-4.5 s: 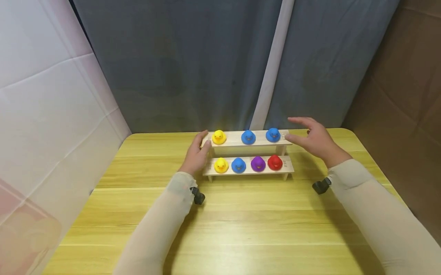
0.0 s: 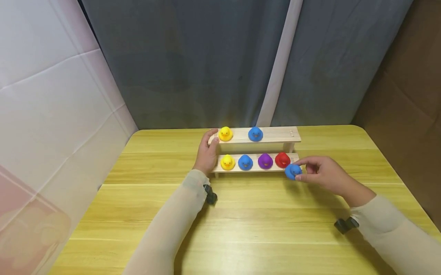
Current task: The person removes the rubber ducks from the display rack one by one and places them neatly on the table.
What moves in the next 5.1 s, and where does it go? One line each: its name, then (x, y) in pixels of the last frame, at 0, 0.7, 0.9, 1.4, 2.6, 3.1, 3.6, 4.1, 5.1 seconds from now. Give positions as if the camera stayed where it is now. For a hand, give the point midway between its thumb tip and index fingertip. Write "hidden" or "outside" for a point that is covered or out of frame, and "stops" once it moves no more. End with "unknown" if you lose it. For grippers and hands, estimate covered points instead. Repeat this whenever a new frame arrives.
blue rubber duck: (293, 172) (291, 179) (290, 181) (289, 184) stops
right hand: (284, 172) (282, 179) (280, 180) (279, 184) (280, 189) (280, 181) (281, 163) (275, 156) (251, 136)

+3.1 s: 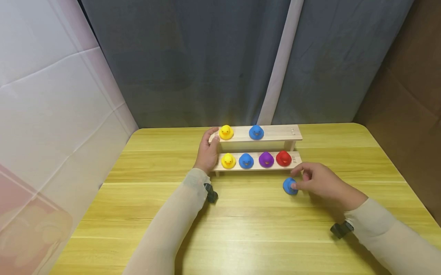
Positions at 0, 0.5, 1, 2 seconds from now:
right hand: (281, 180) (282, 161) (276, 155) (252, 134)

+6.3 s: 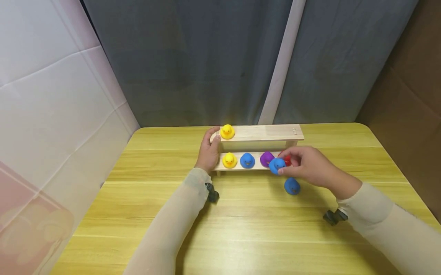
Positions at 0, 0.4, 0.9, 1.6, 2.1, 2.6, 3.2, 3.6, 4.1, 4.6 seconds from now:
blue rubber duck: (277, 167) (278, 172) (278, 178) (277, 182) (276, 184) (275, 186) stops
right hand: (268, 167) (268, 172) (269, 177) (267, 181) (266, 185) (264, 186) (265, 187) (265, 187) (259, 176) (248, 155)

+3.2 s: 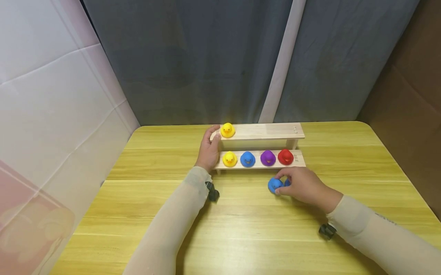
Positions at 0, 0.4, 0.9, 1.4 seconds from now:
right hand: (265, 186) (265, 186) (260, 175) (248, 154)

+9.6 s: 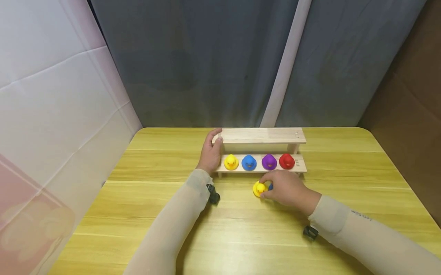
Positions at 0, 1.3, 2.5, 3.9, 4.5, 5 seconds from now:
left hand: (212, 133) (212, 132) (212, 132) (213, 143) (222, 158) (223, 160)
right hand: (250, 190) (288, 130) (280, 132) stops

